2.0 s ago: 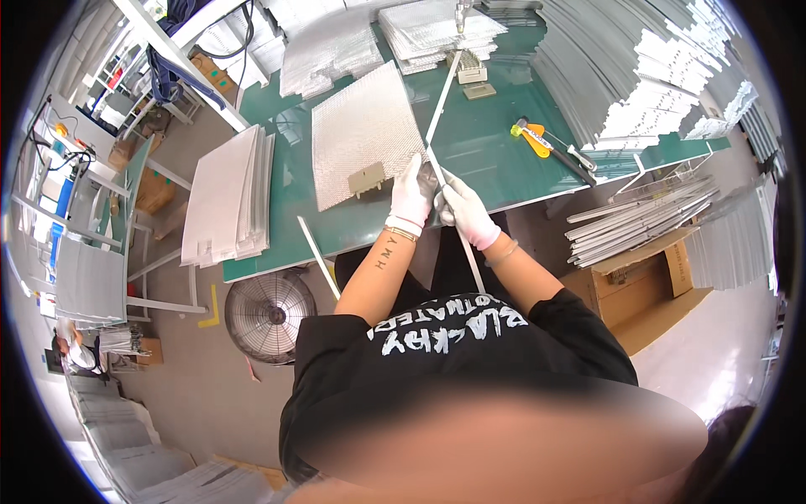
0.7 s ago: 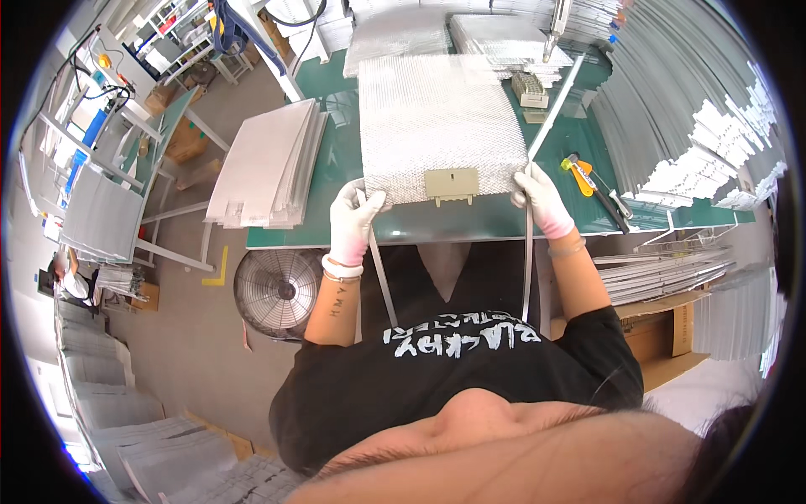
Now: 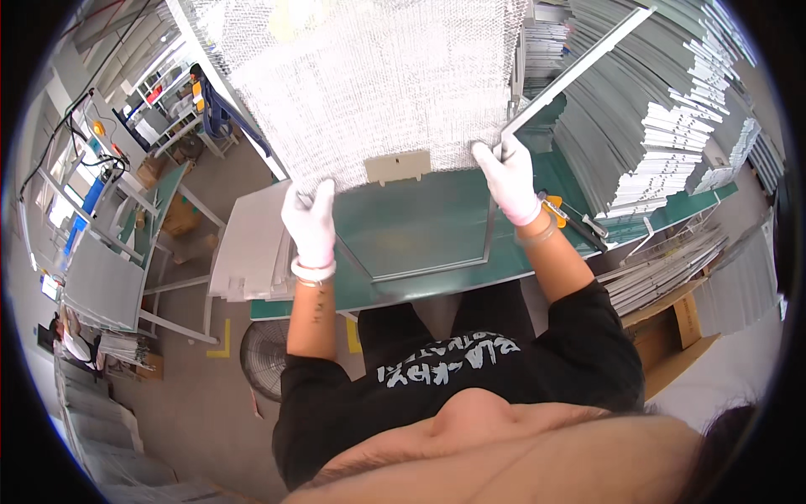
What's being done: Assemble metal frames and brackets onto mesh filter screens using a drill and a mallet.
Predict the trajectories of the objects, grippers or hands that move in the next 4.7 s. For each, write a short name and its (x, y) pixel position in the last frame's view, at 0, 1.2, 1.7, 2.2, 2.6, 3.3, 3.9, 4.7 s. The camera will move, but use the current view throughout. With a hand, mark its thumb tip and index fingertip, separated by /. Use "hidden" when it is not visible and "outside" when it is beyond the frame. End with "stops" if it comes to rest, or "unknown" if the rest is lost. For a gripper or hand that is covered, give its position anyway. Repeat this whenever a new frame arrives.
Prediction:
mesh filter screen with bracket: (378, 82) (385, 146) (399, 185) (403, 212) (399, 204) (405, 200) (404, 209) (405, 197)
metal filter frame: (422, 246) (417, 237) (414, 240) (415, 240) (406, 222) (409, 213) (408, 223) (407, 207)
left hand: (326, 178)/(317, 172) (315, 203)/(310, 187) (339, 242)/(324, 223) (351, 260)/(340, 243) (306, 219)/(303, 203) (304, 225)/(303, 213) (312, 229)/(307, 215) (297, 187)/(290, 176)
right hand: (473, 147)/(476, 145) (477, 162)/(476, 155) (481, 196)/(480, 185) (480, 217)/(479, 203) (481, 165)/(481, 148) (495, 161)/(488, 147) (500, 164)/(496, 149) (503, 147)/(498, 142)

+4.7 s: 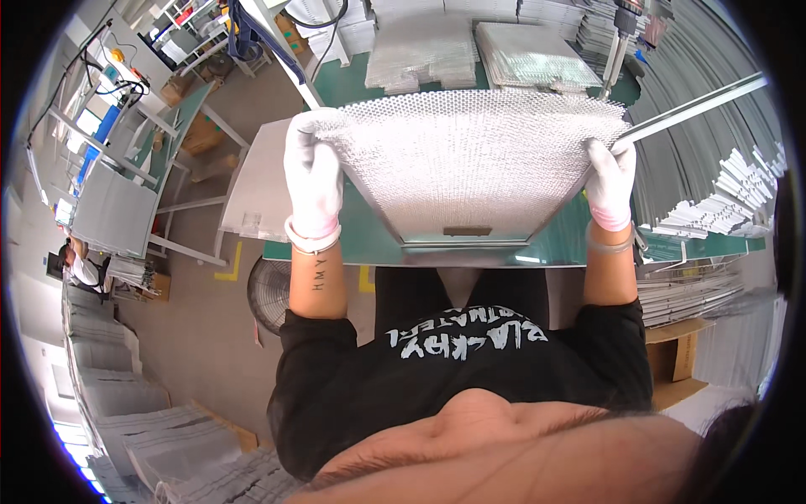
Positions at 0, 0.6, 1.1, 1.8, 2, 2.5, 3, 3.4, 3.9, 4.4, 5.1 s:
mesh filter screen with bracket: (469, 166) (471, 161) (470, 175) (472, 179) (475, 175) (467, 170) (468, 171) (468, 173) (464, 177) (465, 199) (468, 275)
metal filter frame: (469, 179) (469, 178) (469, 189) (472, 188) (475, 183) (467, 176) (467, 178) (467, 180) (463, 183) (464, 205) (469, 272)
left hand: (337, 130)/(330, 115) (378, 151)/(360, 132) (372, 178)/(354, 154) (345, 168)/(330, 149) (346, 165)/(333, 145) (364, 152)/(348, 139) (367, 156)/(358, 144) (356, 167)/(346, 154) (392, 199)/(388, 169) (403, 242)/(405, 207) (328, 295)/(392, 283)
right hand: (587, 137)/(582, 129) (579, 138)/(578, 130) (579, 158)/(576, 159) (578, 159)/(580, 139) (573, 154)/(576, 136) (577, 144)/(576, 127) (572, 145)/(571, 138) (567, 153)/(569, 137) (525, 194)/(521, 164) (534, 224)/(527, 184) (584, 299)/(573, 287)

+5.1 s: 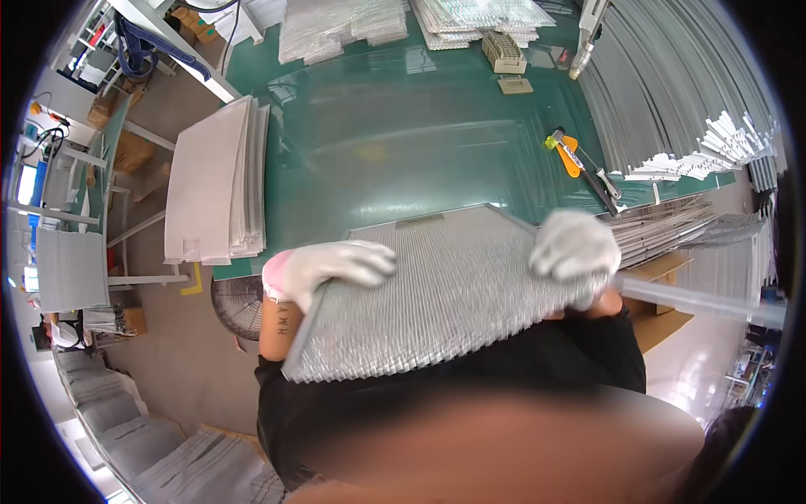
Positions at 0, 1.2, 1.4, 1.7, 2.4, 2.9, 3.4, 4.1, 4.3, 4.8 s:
mesh filter screen with bracket: (435, 287) (405, 171) (417, 183) (403, 177) (395, 186) (378, 204) (364, 202) (361, 188) (363, 189) (359, 147)
metal filter frame: (435, 283) (404, 175) (417, 186) (403, 181) (396, 181) (377, 200) (363, 199) (361, 188) (363, 189) (359, 147)
left hand: (286, 332)/(350, 302) (262, 203)/(256, 188) (280, 240)/(272, 213) (272, 222)/(268, 198) (273, 197)/(264, 179) (298, 192)/(266, 175) (288, 172)/(204, 181) (257, 160)/(224, 155) (251, 161)/(217, 155) (220, 152)/(191, 137)
right hand: (575, 304)/(558, 280) (516, 111)/(509, 104) (534, 135)/(524, 129) (522, 134)/(518, 108) (510, 133)/(490, 110) (442, 136)/(365, 134) (403, 141)/(325, 135) (396, 122)/(305, 121) (387, 126)/(302, 124) (550, 72)/(535, 32)

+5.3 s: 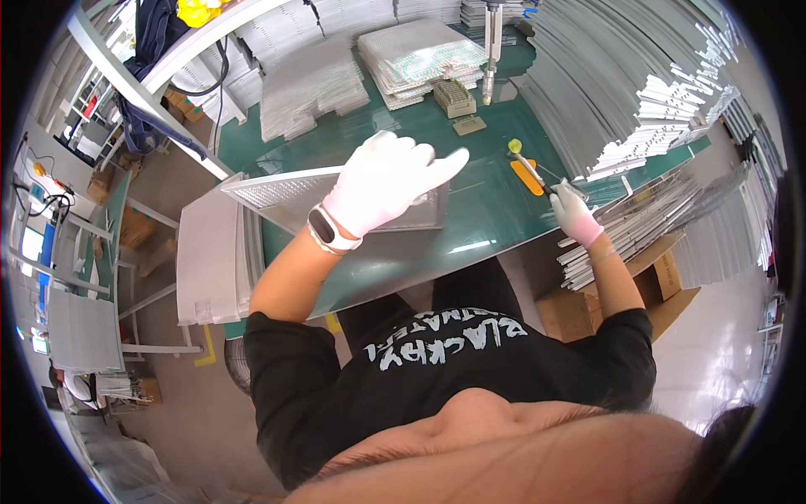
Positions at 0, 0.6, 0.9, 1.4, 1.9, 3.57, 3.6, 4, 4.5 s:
mesh filter screen with bracket: (330, 202) (330, 196) (328, 197) (331, 196) (334, 182) (332, 182) (332, 183) (351, 241) (375, 280)
metal filter frame: (330, 199) (330, 193) (328, 194) (331, 194) (334, 182) (332, 182) (332, 183) (351, 241) (375, 280)
yellow-headed mallet: (539, 176) (512, 134) (499, 149) (504, 186) (502, 202) stops
orange drill with screw feeder: (494, 25) (494, 25) (494, 25) (494, 25) (455, 23) (411, 43) (404, 36) (437, 50) (409, 84)
left hand: (427, 182)/(447, 157) (439, 169)/(417, 138) (439, 170)/(418, 137) (449, 165)/(419, 166) (450, 153)/(428, 160) (439, 157)/(429, 149) (437, 156)/(427, 152) (394, 319)/(373, 319) (323, 242)/(296, 229)
right hand: (551, 200)/(553, 193) (554, 180)/(537, 135) (545, 193)/(524, 150) (528, 213)/(517, 185) outside outside outside outside outside/(421, 7)

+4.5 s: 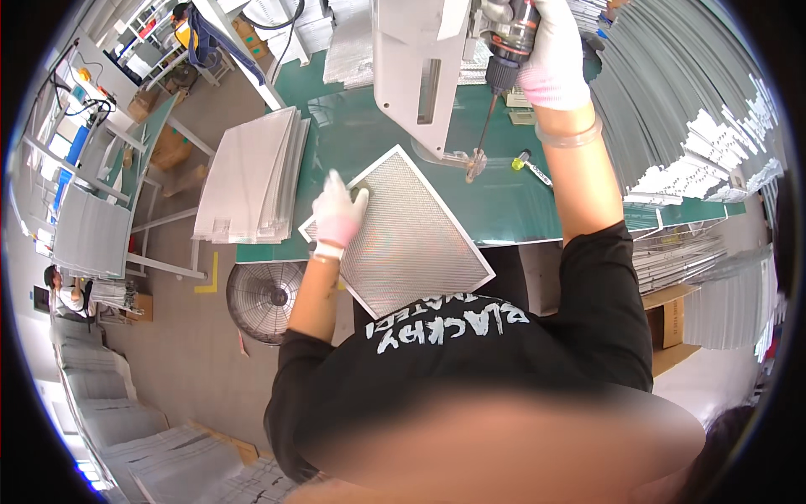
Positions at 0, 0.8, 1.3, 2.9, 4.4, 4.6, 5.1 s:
mesh filter screen with bracket: (401, 237) (482, 274) (488, 276) (419, 159) (394, 124) (433, 127) (425, 130)
metal filter frame: (401, 237) (482, 266) (487, 269) (419, 159) (394, 124) (433, 127) (425, 130)
yellow-headed mallet: (536, 173) (536, 173) (536, 173) (536, 173) (547, 181) (553, 170) (429, 140)
orange drill with screw feeder: (485, 44) (451, 94) (464, 116) outside stops
left hand: (359, 188)/(336, 169) (462, 264)/(462, 236) (474, 262)/(479, 238) (398, 56)/(375, 51) (360, 181)/(317, 137) (388, 178)/(378, 139) (384, 168)/(379, 149)
right hand: outside (519, 9)/outside (515, 83)/(476, 63) unknown

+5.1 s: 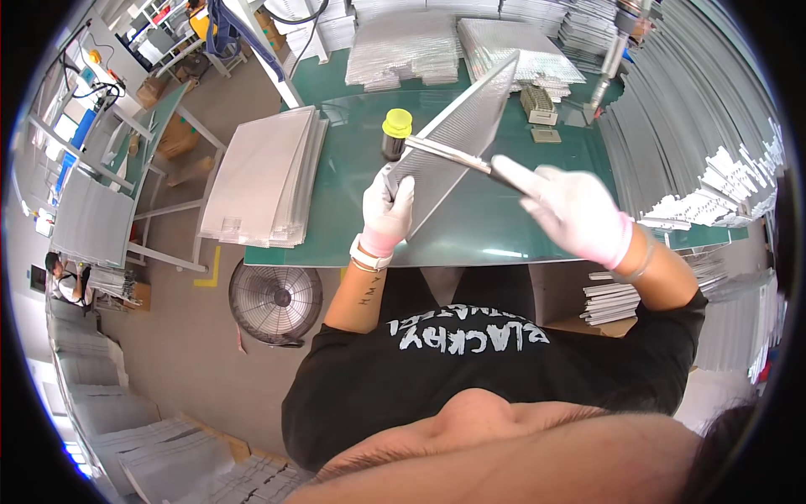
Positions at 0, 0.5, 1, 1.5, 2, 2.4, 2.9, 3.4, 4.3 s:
mesh filter screen with bracket: (453, 145) (453, 153) (449, 176) (573, 209) hidden hidden hidden hidden hidden
metal filter frame: (453, 145) (453, 153) (449, 176) (573, 209) hidden hidden hidden hidden hidden
yellow-headed mallet: (463, 159) (481, 152) (558, 196) (556, 197) (554, 199) (554, 199) (554, 199) (554, 199) hidden
notched fine mesh sheet: (252, 176) (252, 176) (252, 176) (252, 176) (257, 167) (251, 168) (271, 119) (431, 171) (435, 185)
notched coarse mesh sheet: (403, 48) (403, 48) (403, 48) (403, 48) (403, 48) (403, 48) (403, 48) (403, 48) (418, 36)
left hand: (409, 181)/(404, 161) (410, 184)/(407, 164) (360, 182)/(356, 159) (313, 201)/(289, 178) (269, 221)/(241, 212) (233, 211)/(217, 211) (315, 233)/(291, 200) (426, 218)/(416, 194) (375, 54)/(356, 51)
right hand: (533, 205)/(506, 164) (534, 197)/(515, 154) (573, 227)/(572, 201) (672, 269)/(705, 242) unknown

